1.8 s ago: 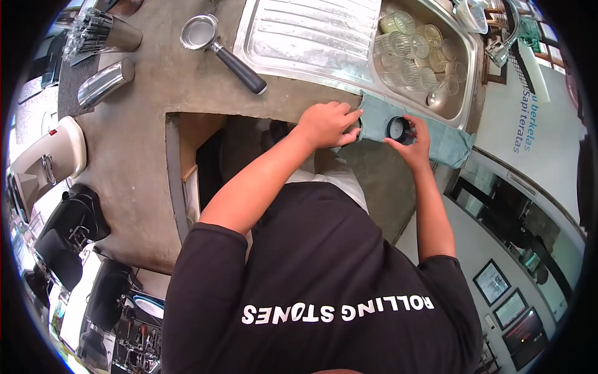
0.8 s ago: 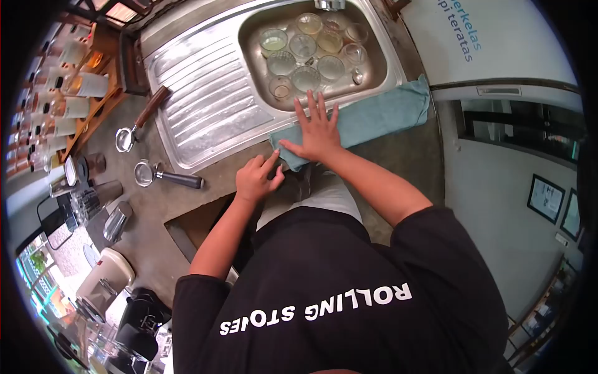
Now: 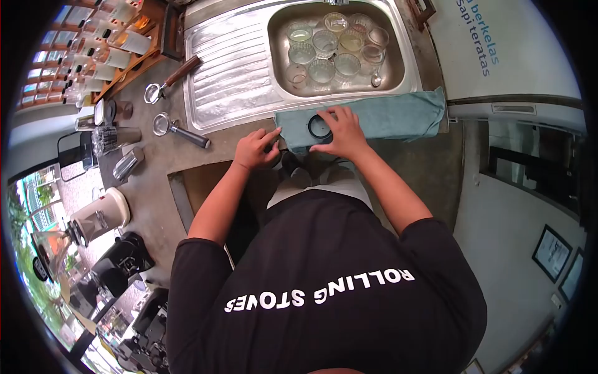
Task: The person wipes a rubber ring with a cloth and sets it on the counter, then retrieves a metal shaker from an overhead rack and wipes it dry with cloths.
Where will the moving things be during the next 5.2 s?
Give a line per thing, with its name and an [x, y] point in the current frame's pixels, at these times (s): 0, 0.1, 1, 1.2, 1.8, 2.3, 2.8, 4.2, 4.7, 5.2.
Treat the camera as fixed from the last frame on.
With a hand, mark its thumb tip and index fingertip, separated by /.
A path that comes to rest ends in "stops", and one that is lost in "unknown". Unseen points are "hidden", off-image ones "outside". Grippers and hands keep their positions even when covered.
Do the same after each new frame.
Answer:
black rubber ring: [320, 126] [325, 123] [431, 123] [432, 129] [432, 125] [432, 120] [403, 129] [267, 197] [242, 186] [224, 197]
gray and yellow cloth: hidden hidden [302, 198] [362, 143] [457, 124] [421, 118] [386, 142] [269, 194] [248, 189] [227, 195]
left hand: [274, 145]/[280, 128] [271, 146]/[272, 129] [283, 173]/[283, 188] [345, 125]/[329, 129] [471, 138]/[466, 123] [414, 96]/[421, 87] [378, 108]/[399, 120] [282, 178]/[288, 174] [258, 173]/[263, 174] [243, 191]/[247, 186]
right hand: [319, 137]/[325, 112] [323, 137]/[329, 110] [444, 115]/[419, 112] [443, 119]/[422, 121] [460, 116]/[433, 109] [430, 140]/[430, 99] [401, 155]/[401, 121] [273, 212]/[262, 184] [248, 214]/[246, 179] [222, 213]/[211, 179]

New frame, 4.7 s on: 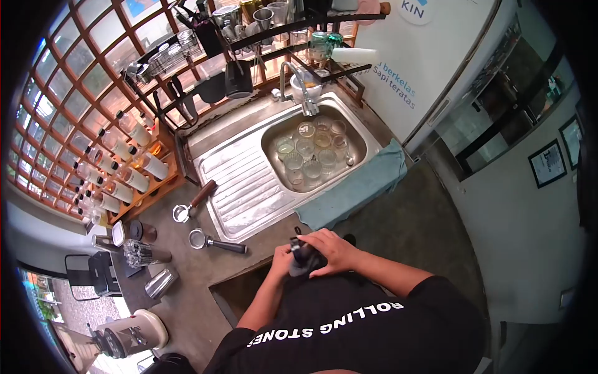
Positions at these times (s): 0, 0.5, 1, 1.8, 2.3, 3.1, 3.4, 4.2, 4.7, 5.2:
black rubber ring: [301, 251] [293, 258] [305, 244] [291, 254] [298, 257] [303, 254] [309, 245] [335, 231] [364, 192] [390, 181]
gray and yellow cloth: [299, 265] [284, 273] [299, 260] [282, 263] [290, 264] [296, 264] [301, 259] [314, 242] [346, 212] [369, 202]
left hand: [303, 249]/[306, 249] [297, 265]/[299, 260] [303, 247]/[308, 247] [288, 248]/[293, 251] [294, 249]/[300, 252] [299, 249]/[303, 249] [302, 245]/[306, 246] [315, 227]/[315, 229] [347, 198]/[350, 201] [363, 186]/[368, 189]
right hand: [312, 272]/[303, 243] [294, 274]/[280, 247] [302, 259]/[302, 234] [294, 267]/[284, 241] [301, 269]/[289, 245] [307, 268]/[294, 248] [307, 261]/[300, 237] [335, 247]/[327, 219] [364, 204]/[353, 182] [391, 197]/[383, 170]

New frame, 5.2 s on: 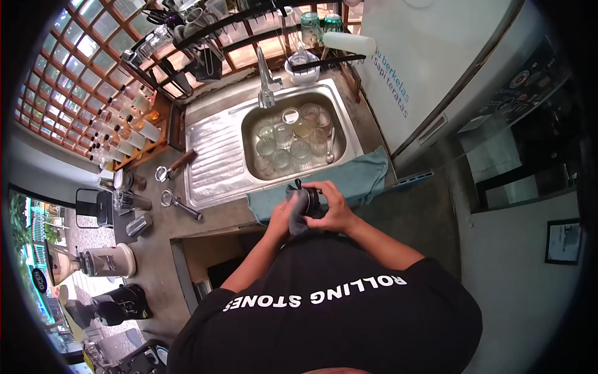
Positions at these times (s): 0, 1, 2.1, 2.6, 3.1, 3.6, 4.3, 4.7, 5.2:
black rubber ring: [312, 202] [360, 182] [389, 199] [387, 185] [364, 178] [362, 167] [373, 168] stops
gray and yellow cloth: [298, 213] [289, 215] [285, 204] [286, 204] [287, 213] [285, 206] [288, 207] [308, 199] [327, 192]
left hand: [294, 195]/[306, 200] [283, 196]/[280, 203] [279, 187]/[278, 201] [279, 187]/[277, 200] [281, 201]/[275, 199] [278, 195]/[274, 193] [279, 194]/[275, 194] [294, 184]/[299, 190] [296, 197]/[297, 201]
right hand: [308, 219]/[308, 187] [354, 186]/[367, 172] [382, 201]/[396, 189] [379, 187]/[394, 174] [358, 181]/[373, 167] [357, 171]/[369, 155] [368, 172]/[380, 153] [327, 198]/[327, 191] [323, 191]/[325, 187]

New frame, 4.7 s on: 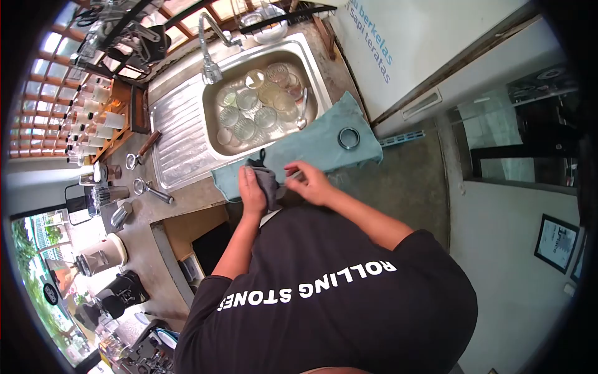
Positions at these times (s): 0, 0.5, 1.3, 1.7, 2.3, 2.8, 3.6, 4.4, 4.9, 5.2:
gray and yellow cloth: [266, 184] [291, 171] [230, 188] [192, 235] [186, 238] [197, 248] [276, 298] [269, 300] [258, 247] [266, 210]
left hand: [249, 169]/[257, 173] [255, 180]/[258, 183] [242, 256]/[245, 266] [179, 234]/[187, 226] [183, 242]/[188, 236] [193, 231]/[201, 242] [277, 268]/[282, 268] [265, 287]/[259, 285] [236, 237]/[230, 231] [104, 76]/[88, 64]
right hand: [287, 183]/[289, 172] [286, 171]/[288, 165] [227, 170]/[230, 189] [183, 218]/[186, 214] [188, 246]/[195, 233] [191, 246]/[195, 243] [296, 317]/[282, 315] [271, 301]/[270, 294] [260, 255]/[257, 245] [267, 216]/[268, 207]

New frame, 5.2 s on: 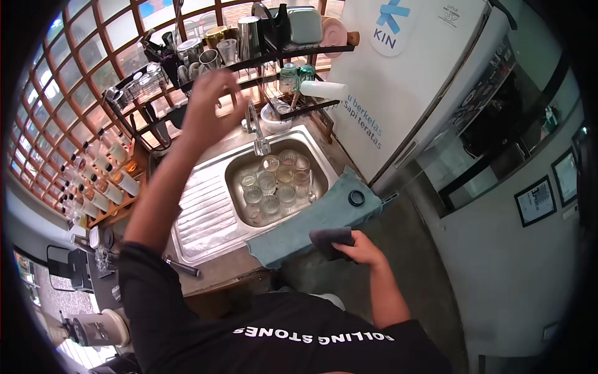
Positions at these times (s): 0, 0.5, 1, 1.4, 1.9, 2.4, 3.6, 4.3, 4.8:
gray and yellow cloth: [331, 242] [325, 248] [347, 221] [349, 210] [345, 191] [315, 194] [282, 224] [352, 316] [352, 322]
large metal shaker tin: [249, 38] [249, 40] [249, 31] [228, 113] [217, 252] [268, 226] [271, 255] [328, 330] [324, 336]
left hand: [248, 103]/[238, 85] [258, 35]/[247, 15] [250, 19]/[239, 6] outside [215, 237]/[219, 220] [240, 226]/[251, 211] [259, 227]/[276, 233] [345, 325]/[344, 322] [325, 332]/[340, 319]
right hand: [334, 245]/[330, 241] [326, 249]/[324, 245] [349, 221]/[343, 220] [351, 206]/[343, 206] [349, 181]/[338, 182] [322, 194]/[318, 186] [270, 266]/[267, 251] [360, 319]/[360, 317] [363, 330]/[361, 317]

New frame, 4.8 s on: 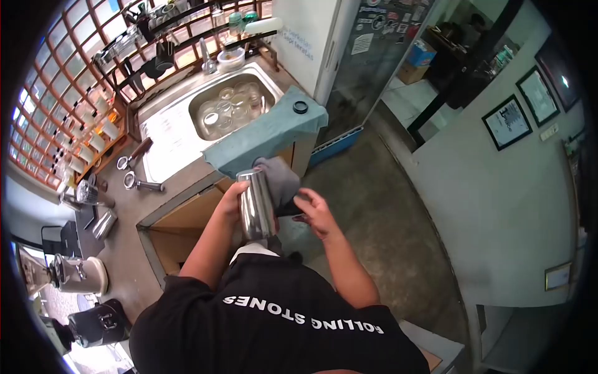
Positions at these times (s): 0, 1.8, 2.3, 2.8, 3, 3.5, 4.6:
gray and yellow cloth: [280, 183] [224, 106] [228, 109] [265, 124] [265, 126] [242, 109] [344, 222]
large metal shaker tin: [256, 205] hidden hidden [252, 84] [256, 82] [246, 67] [354, 148]
left hand: [244, 180]/[265, 177] [247, 110]/[248, 100] [225, 94]/[245, 94] [242, 68]/[262, 75] [248, 72]/[265, 75] [232, 67]/[258, 60] [342, 138]/[356, 122]
right hand: [297, 199]/[297, 190] [218, 131]/[214, 106] [239, 107]/[236, 106] [260, 111]/[261, 95] [269, 95]/[274, 85] [246, 80]/[260, 74] [353, 203]/[348, 197]

